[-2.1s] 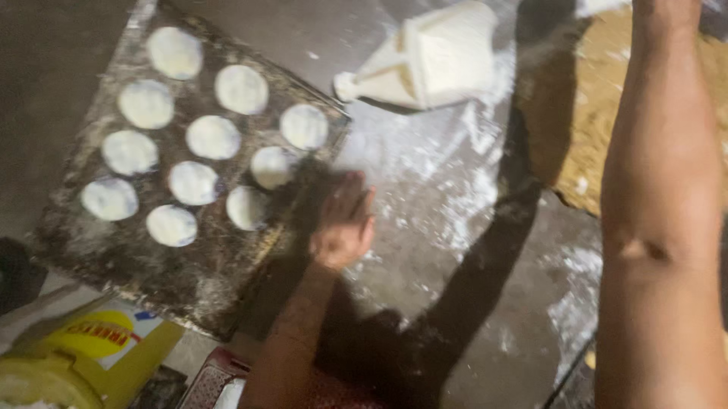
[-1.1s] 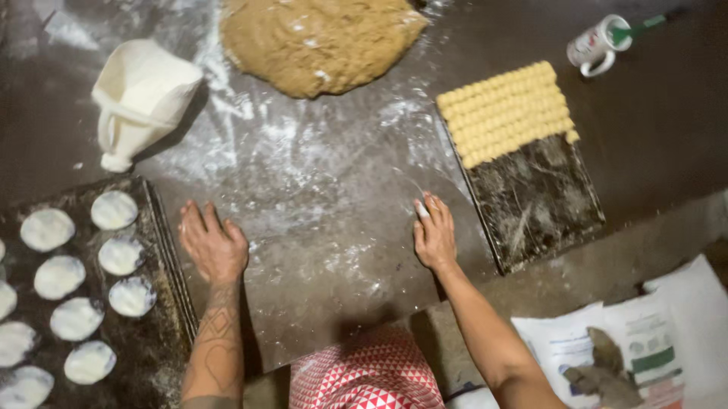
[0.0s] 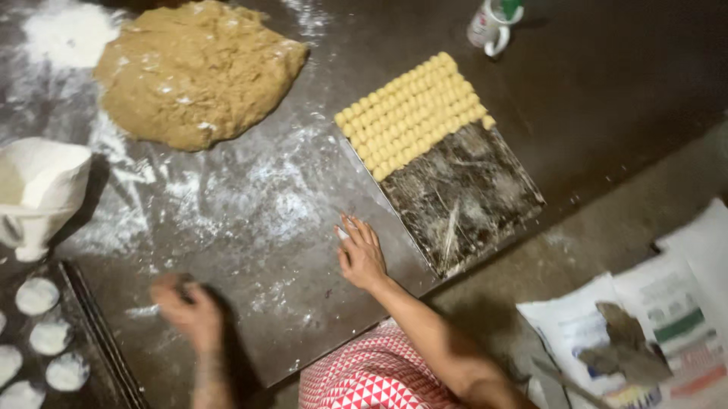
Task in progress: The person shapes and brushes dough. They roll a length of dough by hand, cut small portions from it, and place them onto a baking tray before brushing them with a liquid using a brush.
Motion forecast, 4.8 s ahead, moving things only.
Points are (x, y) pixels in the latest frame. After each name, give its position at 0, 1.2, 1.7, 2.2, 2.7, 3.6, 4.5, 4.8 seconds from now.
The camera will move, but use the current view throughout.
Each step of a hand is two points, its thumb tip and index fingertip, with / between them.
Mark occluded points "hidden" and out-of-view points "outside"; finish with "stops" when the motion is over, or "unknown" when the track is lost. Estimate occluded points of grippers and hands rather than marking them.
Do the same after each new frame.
yellow plastic dough scraper: (202, 43) (202, 43) (147, 109) (103, 103) (106, 139) (147, 82) (170, 136) (208, 166)
portion of brown dough: hidden hidden hidden hidden hidden (140, 162) (176, 175) (161, 181)
left hand: (192, 284)/(169, 278) (169, 313)/(127, 306) (140, 289)/(105, 283) (146, 287)/(112, 281) (142, 289)/(110, 284) (141, 288)/(107, 282) (147, 292)/(113, 287) (148, 293)/(114, 287)
right hand: (342, 250)/(338, 227) (253, 243)/(258, 203) (185, 136)/(164, 101) (128, 99)/(120, 94) (135, 139)/(121, 125) (161, 90)/(141, 86) (178, 145)/(172, 140) (206, 174)/(198, 172)

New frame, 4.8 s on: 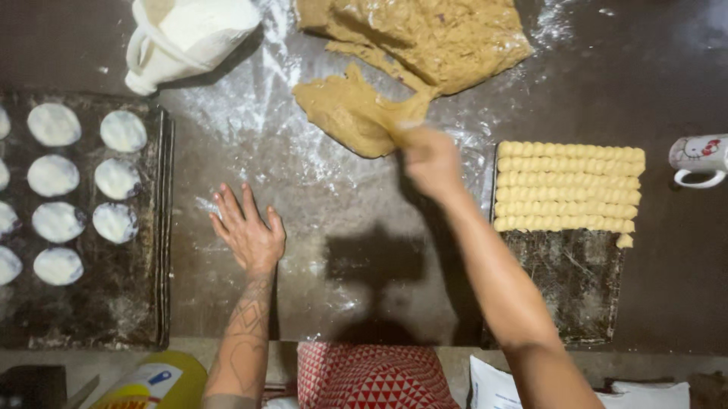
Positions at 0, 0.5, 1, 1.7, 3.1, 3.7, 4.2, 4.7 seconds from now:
yellow plastic dough scraper: (398, 119) (368, 75) (352, 166) (458, 111) stops
white cut-jug flour scoop: (189, 36) (189, 36) (189, 36) hidden (205, 58) stops
portion of brown dough: (353, 111) (331, 108) (290, 195) (295, 207) (299, 201) (327, 185) (333, 185) (343, 289)
left hand: (271, 210)/(243, 185) (268, 211)/(240, 187) (248, 213)/(224, 192) (267, 218)/(239, 197) (286, 217)/(258, 190) (350, 199)/(341, 151) (346, 169)/(339, 149) (346, 345)/(367, 313)
right hand: (416, 147)/(407, 137) (369, 87)/(371, 78) (375, 183)/(366, 170) unknown

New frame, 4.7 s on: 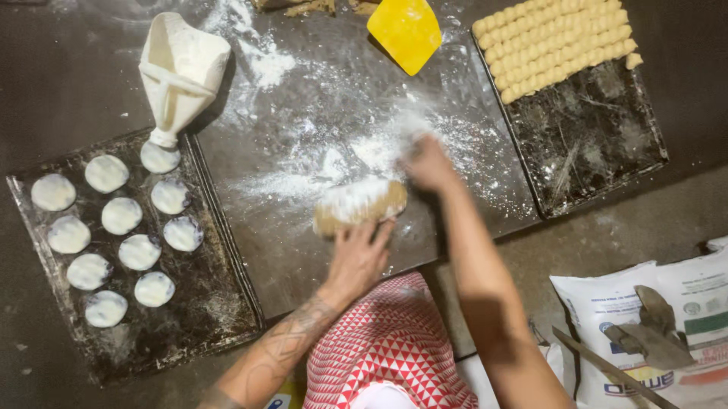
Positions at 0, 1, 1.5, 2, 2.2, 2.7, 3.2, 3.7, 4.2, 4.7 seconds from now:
portion of brown dough: (359, 206) (373, 146) (381, 136) (383, 148) (368, 135) (360, 144) (357, 151) (368, 157) (374, 112) (374, 175)
left hand: (384, 255)/(387, 213) (378, 147)/(371, 101) (387, 153)/(373, 110) (383, 164)/(372, 129) (358, 155)/(353, 127) (345, 164)/(348, 133) (376, 142)/(354, 110) (388, 188)/(380, 160) (382, 89)/(361, 59) (329, 201)/(319, 170)
right hand: (417, 160)/(430, 136) (373, 130)/(384, 128) (383, 134)/(384, 120) (386, 166)/(385, 129) (368, 161)/(374, 134) (370, 165)/(369, 139) (372, 142)/(381, 109) (406, 175)/(403, 144) (400, 82)/(405, 47) (400, 179)/(389, 156)

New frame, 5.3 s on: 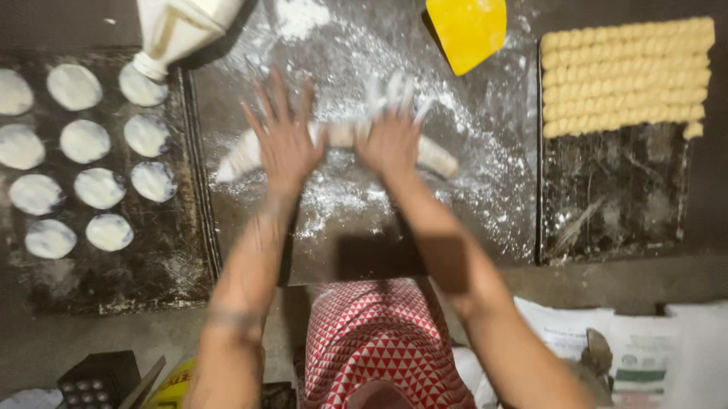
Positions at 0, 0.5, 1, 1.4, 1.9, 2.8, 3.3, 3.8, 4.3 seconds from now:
portion of brown dough: (339, 135) (341, 176) (370, 116) (370, 156) (386, 126) (377, 140) (386, 160) (414, 132) (411, 150)
left hand: (334, 131)/(308, 83) (346, 216)/(345, 178) (407, 99)/(397, 51) (445, 194)/(443, 155) (509, 127)/(480, 95) (453, 126)/(443, 97) (459, 212)/(464, 175) (472, 149)/(476, 107) (495, 174)/(502, 139)
right hand: (360, 124)/(376, 84) (398, 229)/(409, 197) (455, 105)/(475, 78) (460, 196)/(471, 163) (477, 151)/(480, 123) (485, 141)/(497, 109) (464, 213)/(470, 181) (514, 164)/(526, 134) (685, 136)/(684, 134)

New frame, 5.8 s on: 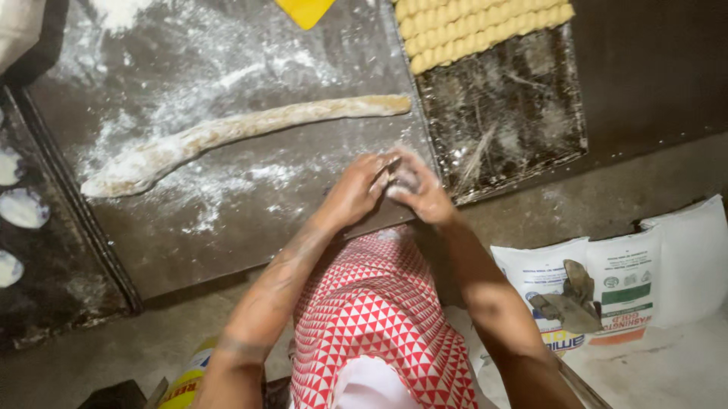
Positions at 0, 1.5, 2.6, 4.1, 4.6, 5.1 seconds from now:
small pale yellow dough piece: hidden (384, 119) (234, 199) (277, 203) (276, 207) (274, 224)
left hand: (381, 177)/(394, 155) (400, 112)/(392, 105) (237, 206)/(222, 196) (273, 213)/(269, 204) (255, 237)/(257, 222) (242, 253)/(240, 239)
right hand: (396, 187)/(398, 156) (408, 124)/(394, 96) (208, 235)/(194, 211) (284, 214)/(275, 194) (236, 169)/(229, 136) (233, 172)/(234, 139)

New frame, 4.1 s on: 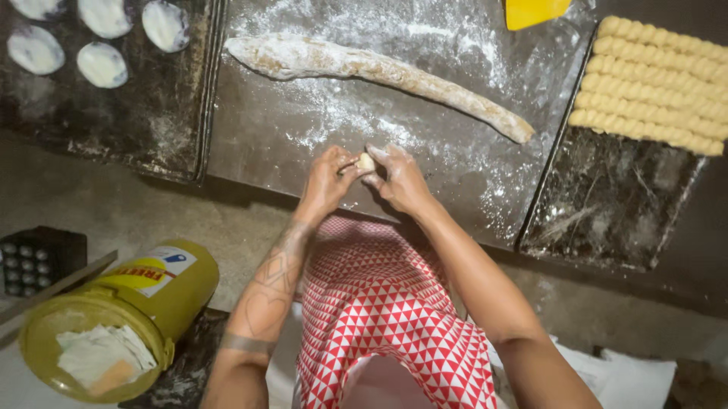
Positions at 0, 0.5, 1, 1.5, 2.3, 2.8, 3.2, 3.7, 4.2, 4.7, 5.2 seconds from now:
small pale yellow dough piece: (365, 164) (364, 167) (357, 180) (373, 174) (176, 73) (163, 67) stops
small pale yellow dough piece: hidden hidden hidden hidden hidden (596, 112) (611, 116) (583, 152) (554, 188) (545, 173) (540, 129)
left hand: (359, 170)/(356, 160) (329, 180)/(336, 168) (305, 187)/(308, 173) (360, 178)/(361, 161) (224, 98)/(173, 61) (216, 106)/(199, 80) (377, 163)/(377, 146) (444, 184)/(447, 174) (535, 184)/(559, 161) (531, 176)/(523, 182) (539, 127)/(531, 125)
right hand: (367, 177)/(370, 155) (367, 115)/(382, 84) (359, 115)/(373, 86) (427, 144)/(432, 119) (406, 165)/(408, 146) (562, 175)/(575, 152) (584, 136)/(579, 133) (575, 140)/(607, 117) (562, 187)/(580, 156) (544, 210)/(547, 177) (539, 148)/(551, 133)

